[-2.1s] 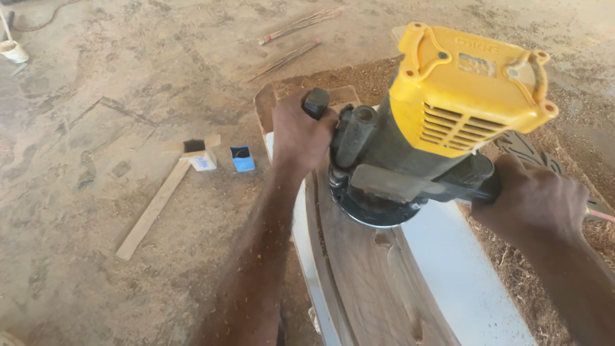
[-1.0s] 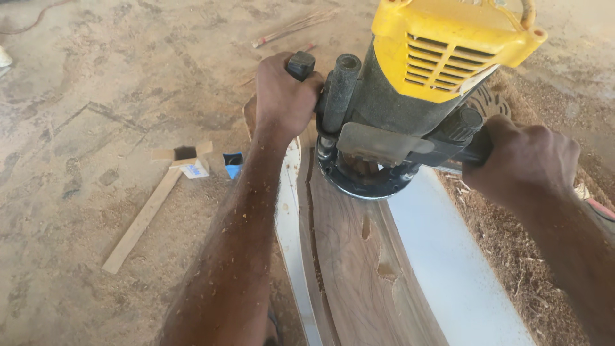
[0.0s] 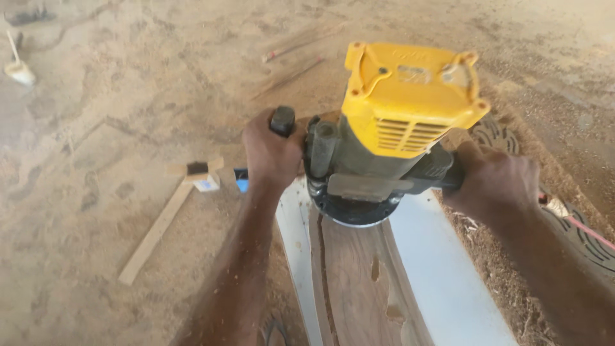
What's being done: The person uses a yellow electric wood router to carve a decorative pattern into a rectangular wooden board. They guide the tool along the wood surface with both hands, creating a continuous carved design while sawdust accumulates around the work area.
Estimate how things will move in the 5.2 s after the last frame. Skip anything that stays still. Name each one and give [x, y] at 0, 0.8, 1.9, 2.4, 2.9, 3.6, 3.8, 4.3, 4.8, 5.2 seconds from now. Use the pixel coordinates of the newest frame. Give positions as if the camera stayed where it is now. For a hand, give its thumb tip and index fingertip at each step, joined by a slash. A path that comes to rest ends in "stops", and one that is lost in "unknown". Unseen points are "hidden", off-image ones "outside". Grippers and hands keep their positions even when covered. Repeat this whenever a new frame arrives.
yellow and black electric wood router: [386, 142] [415, 149] [388, 148] [382, 150] [394, 147] [405, 148] [405, 150] [412, 143] [403, 141] [397, 141]
left hand: [298, 127]/[290, 131] [317, 128]/[311, 122] [304, 130]/[295, 134] [301, 130]/[292, 124] [307, 127]/[299, 128] [318, 126]/[308, 127] [321, 126]/[310, 128] [319, 125]/[309, 128] [311, 125]/[302, 129] [306, 129]/[299, 134]
right hand: [448, 181]/[464, 170] [475, 187]/[490, 188] [454, 187]/[467, 179] [450, 182]/[462, 176] [459, 192]/[476, 191] [464, 208]/[487, 205] [468, 207]/[489, 211] [470, 199]/[495, 205] [466, 198]/[486, 193] [463, 193]/[481, 187]

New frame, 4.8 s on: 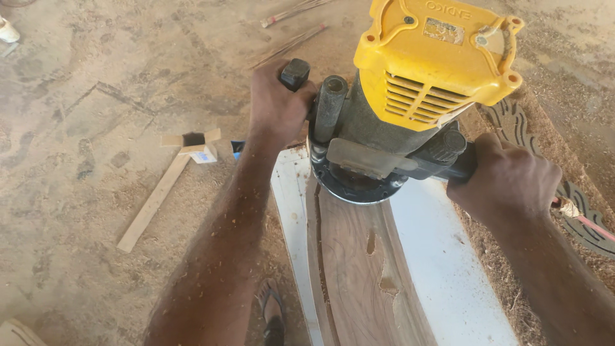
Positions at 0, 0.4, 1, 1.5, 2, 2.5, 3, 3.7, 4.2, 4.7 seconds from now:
yellow and black electric wood router: [401, 108] [395, 107] [406, 117] [407, 130] [400, 137] [398, 145] [391, 139] [334, 123] [334, 114] [340, 112]
left hand: [308, 88]/[300, 92] [303, 92]/[296, 97] [300, 100]/[294, 102] [292, 120]/[289, 125] [280, 134]/[275, 139] [276, 144]/[272, 145] [273, 143]/[270, 144] [252, 125]/[243, 143] [255, 115]/[248, 134] [260, 110]/[258, 124]
right hand: [459, 168]/[479, 163] [457, 163]/[475, 157] [461, 165]/[479, 151] [469, 162]/[471, 144] [464, 162]/[474, 152] [471, 165]/[485, 167] [465, 155]/[477, 156] [423, 150]/[426, 135] [422, 144]/[429, 131] [425, 142]/[434, 132]

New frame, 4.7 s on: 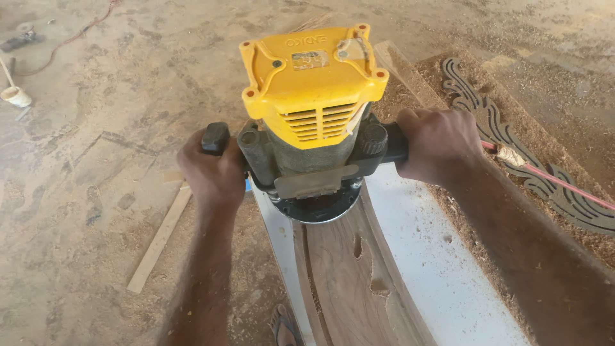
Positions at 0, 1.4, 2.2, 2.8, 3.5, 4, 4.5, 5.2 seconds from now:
yellow and black electric wood router: [312, 131] [347, 123] [381, 118] [364, 126] [344, 134] [339, 140] [335, 163] [311, 163]
left hand: [232, 139]/[232, 153] [268, 117]/[266, 120] [298, 106]/[290, 108] [272, 119]/[265, 123] [251, 139]/[248, 149] [244, 150]/[241, 160] [242, 176]/[239, 186] [238, 175]/[234, 195]
right hand: [404, 148]/[410, 137] [429, 168]/[440, 148] [448, 162]/[463, 159] [439, 163]/[448, 152] [422, 159]/[430, 145] [417, 156]/[425, 144] [416, 161]/[420, 149] [411, 173]/[409, 153]

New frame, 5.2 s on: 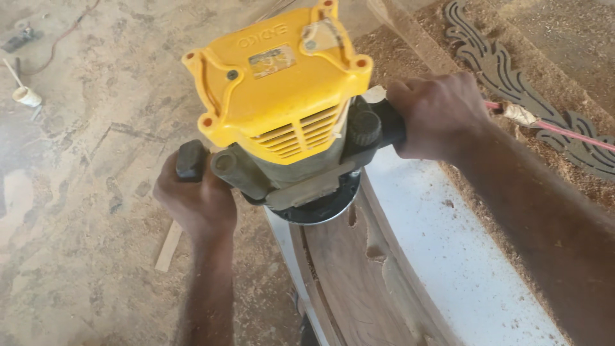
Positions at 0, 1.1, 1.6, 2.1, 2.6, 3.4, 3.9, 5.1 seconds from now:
yellow and black electric wood router: [290, 131] [281, 138] [279, 136] [277, 127] [276, 117] [286, 108] [300, 105] [321, 99]
left hand: [211, 149]/[212, 170] [217, 148]/[214, 166] [213, 149]/[212, 160] [216, 141]/[211, 159] [213, 131]/[212, 150] [219, 119]/[219, 137] [224, 113]/[226, 129] [242, 96]/[240, 97]
right hand: [403, 134]/[400, 111] [391, 133]/[388, 115] [391, 135]/[389, 115] [388, 129]/[383, 106] [386, 121]/[385, 100] [394, 115]/[391, 95] [402, 112]/[401, 96] [416, 127]/[421, 106]

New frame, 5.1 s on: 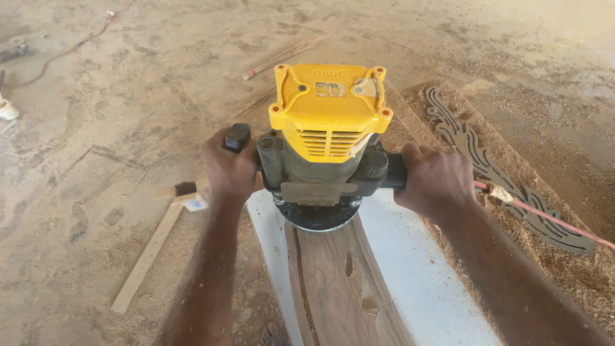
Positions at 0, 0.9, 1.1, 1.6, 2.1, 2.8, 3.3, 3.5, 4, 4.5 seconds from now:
yellow and black electric wood router: [324, 152] [342, 147] [346, 148] [353, 149] [369, 146] [381, 142] [367, 135] [362, 136] [339, 146] [334, 164]
left hand: [253, 140]/[250, 141] [267, 132]/[265, 132] [271, 130]/[268, 133] [282, 126]/[278, 130] [296, 122]/[289, 124] [298, 122]/[290, 123] [280, 127]/[271, 127] [275, 129]/[267, 130] [250, 143]/[244, 146] [239, 163]/[237, 167]
right hand: [405, 186]/[411, 168] [416, 186]/[425, 175] [418, 189]/[430, 179] [427, 196]/[440, 190] [438, 196]/[451, 203] [434, 195]/[452, 191] [426, 179]/[441, 175] [423, 180]/[437, 172] [405, 182]/[415, 169] [398, 189]/[406, 177]

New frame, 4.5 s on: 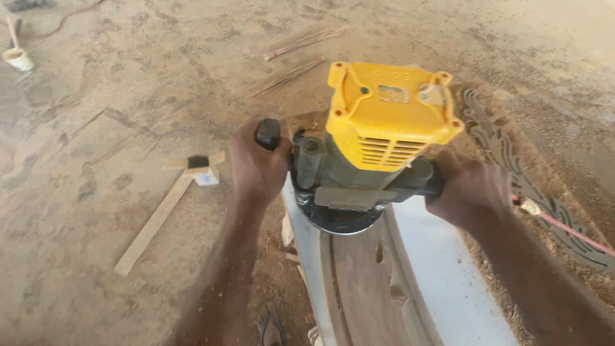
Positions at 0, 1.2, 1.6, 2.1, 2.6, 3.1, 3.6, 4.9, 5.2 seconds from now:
yellow and black electric wood router: [373, 154] [375, 167] [371, 171] [364, 174] [368, 180] [376, 177] [385, 179] [391, 185] [391, 171]
left hand: [282, 142]/[279, 145] [275, 159]/[271, 166] [270, 160]/[265, 167] [263, 162]/[256, 174] [261, 173]/[254, 183] [276, 162]/[269, 173] [292, 156]/[281, 159] [310, 150]/[298, 153] [305, 146]/[292, 148]
right hand: [430, 186]/[440, 175] [432, 200]/[445, 182] [424, 194]/[443, 189] [420, 188]/[437, 191] [425, 199]/[436, 192] [435, 213]/[456, 217] [445, 232]/[465, 239] [438, 253]/[474, 278] [449, 240]/[476, 251]

